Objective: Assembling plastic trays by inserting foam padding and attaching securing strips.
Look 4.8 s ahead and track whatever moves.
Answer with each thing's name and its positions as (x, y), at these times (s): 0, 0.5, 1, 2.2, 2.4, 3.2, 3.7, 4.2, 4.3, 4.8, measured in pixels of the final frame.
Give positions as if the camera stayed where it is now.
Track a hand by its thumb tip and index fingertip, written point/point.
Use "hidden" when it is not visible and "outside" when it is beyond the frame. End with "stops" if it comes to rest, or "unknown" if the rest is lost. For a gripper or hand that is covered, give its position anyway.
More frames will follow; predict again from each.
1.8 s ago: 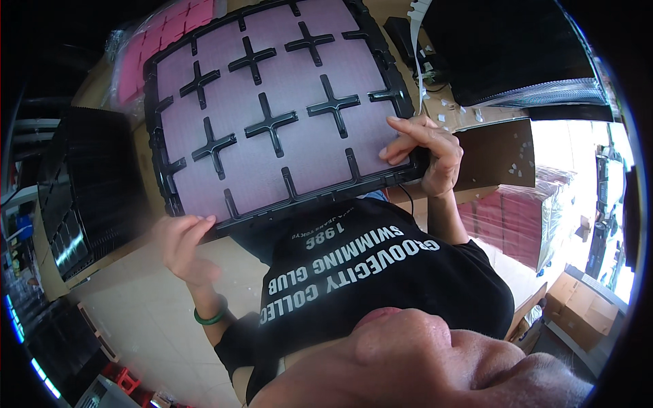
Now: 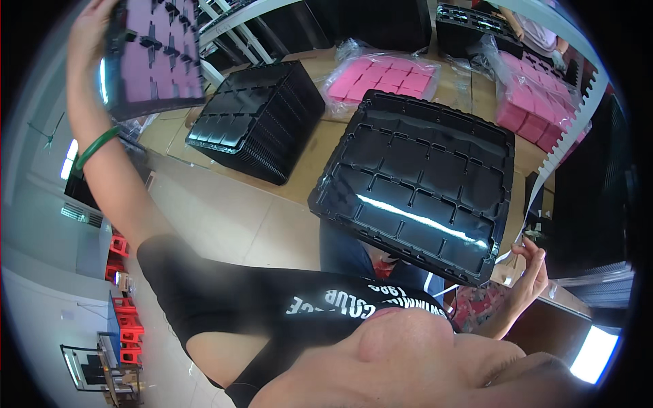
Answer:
long white notched adhesive strip: (560, 149) (562, 143) (560, 149) (538, 173) (546, 212) (543, 308) (544, 302) stops
small white adhesive tab: hidden hidden hidden (490, 227) (482, 252) stops
left hand: outside (277, 88)/(276, 84) (277, 94)/(275, 88) (470, 246)/(477, 241) (459, 261)/(465, 265) (435, 329)/(436, 329) (432, 321)/(436, 322) stops
right hand: (541, 251)/(523, 238) (541, 258)/(526, 248) (531, 235)/(518, 228) (505, 235)/(497, 219) (485, 259)/(476, 237) (487, 250)/(489, 246) (487, 249)/(492, 246) (484, 253)/(488, 250) stops

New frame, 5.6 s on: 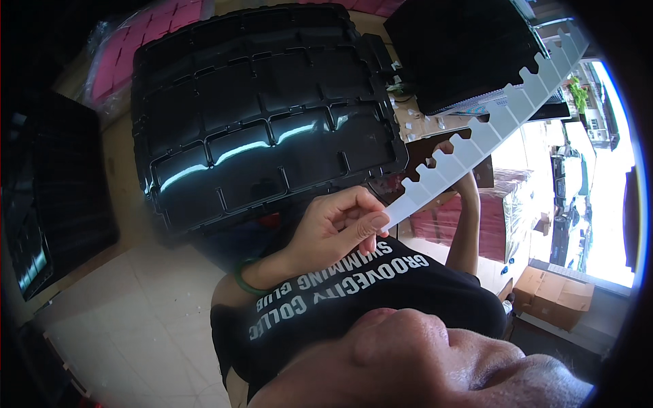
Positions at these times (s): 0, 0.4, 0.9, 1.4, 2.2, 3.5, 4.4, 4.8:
long white notched adhesive strip: (488, 136) (477, 116) (493, 123) (504, 116) (495, 111) (498, 110) (476, 104) (476, 81)
small white adhesive tab: (411, 188) (402, 172) (382, 82) (327, 19) (319, 22) (320, 15) hidden hidden
small white adhesive tab: hidden hidden (422, 174) (421, 170) (414, 169) (419, 164) (401, 157) (397, 142)
left hand: (380, 222)/(382, 223) (371, 208)/(379, 210) (370, 222)/(376, 223) (369, 221)/(375, 221) (369, 221)/(372, 222) (374, 215)/(376, 218) (362, 216)/(364, 216) (330, 217)/(337, 217)
right hand: (439, 157)/(442, 152) (402, 173)/(389, 165) (392, 80)/(383, 76) (324, 14)/(326, 13) (327, 19)/(327, 18) (321, 14)/(323, 13) (442, 152)/(437, 142) (395, 162)/(375, 154)

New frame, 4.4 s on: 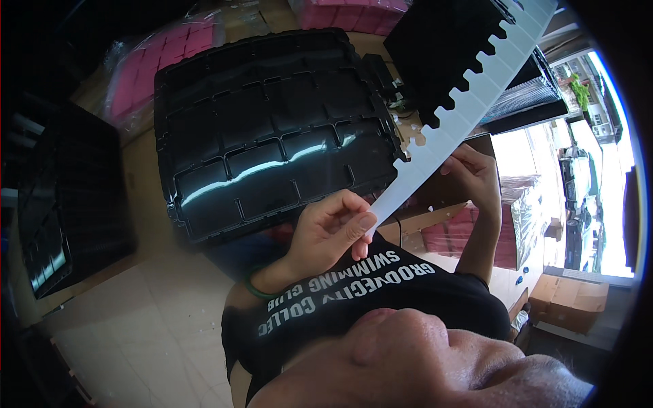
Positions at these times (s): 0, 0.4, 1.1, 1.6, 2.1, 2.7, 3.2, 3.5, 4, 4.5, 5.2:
long white notched adhesive strip: (466, 112) (459, 86) (459, 83) (458, 83) (461, 81) (450, 78) (439, 92) (446, 89) (479, 137) (476, 122) (470, 115)
small white adhesive tab: (402, 168) (395, 154) (195, 70) (196, 70) (195, 66) (203, 56) hidden hidden hidden hidden hidden
small white adhesive tab: hidden hidden (372, 170) (373, 170) (378, 171) (371, 166) (367, 159) (380, 155) (232, 199) (220, 197) (218, 200)
left hand: (368, 224)/(371, 224) (339, 225)/(345, 225) (313, 248)/(316, 246) (318, 245)/(321, 242) (322, 246)/(326, 243) (313, 243)/(318, 242) (312, 237)/(315, 238) (314, 241)/(318, 244) (348, 279)/(345, 273) (340, 268)/(338, 261) (339, 262)/(335, 256)
right hand: (445, 164)/(440, 155) (394, 171)/(377, 166) (197, 68)/(203, 60) (194, 66)/(199, 54) (195, 68)/(194, 56) (198, 56)/(205, 48) (433, 146)/(427, 133) (370, 174)/(345, 169) (239, 188)/(242, 182) (219, 189)/(220, 178) (222, 194)/(219, 188)

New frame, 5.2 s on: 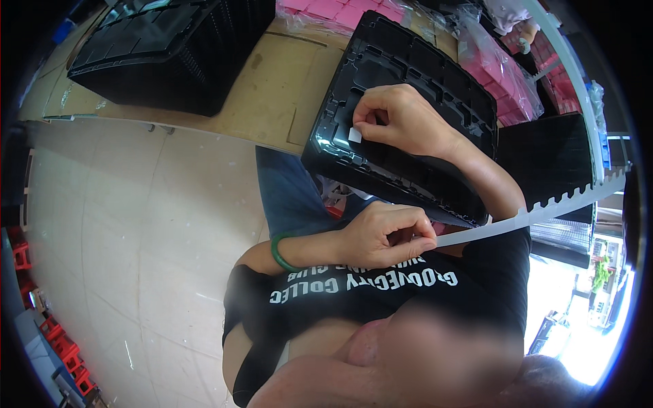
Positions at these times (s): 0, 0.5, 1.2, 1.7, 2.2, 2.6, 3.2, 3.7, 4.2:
long white notched adhesive strip: (546, 212) (545, 214) (554, 130) (554, 130) (554, 130) (554, 130) (562, 133) (555, 146) (555, 146)
pink slotted foam sheet: (337, 9) (337, 9) (337, 9) (337, 9) (337, 9) (341, 9) (358, 3) (441, 4) (443, 44)
left hand: (427, 249)/(427, 243) (430, 252)/(428, 247) outside (341, 25)/(342, 22) (342, 19)/(340, 19) (343, 15)/(343, 14) outside outside (413, 24)/(429, 19)
right hand: (365, 133)/(364, 127) (370, 149)/(368, 144) (493, 254)/(493, 251) (475, 233)/(471, 230) (479, 225)/(475, 222) (509, 212)/(505, 208) (509, 165)/(506, 158) (458, 12)/outside (493, 81)/(490, 68)

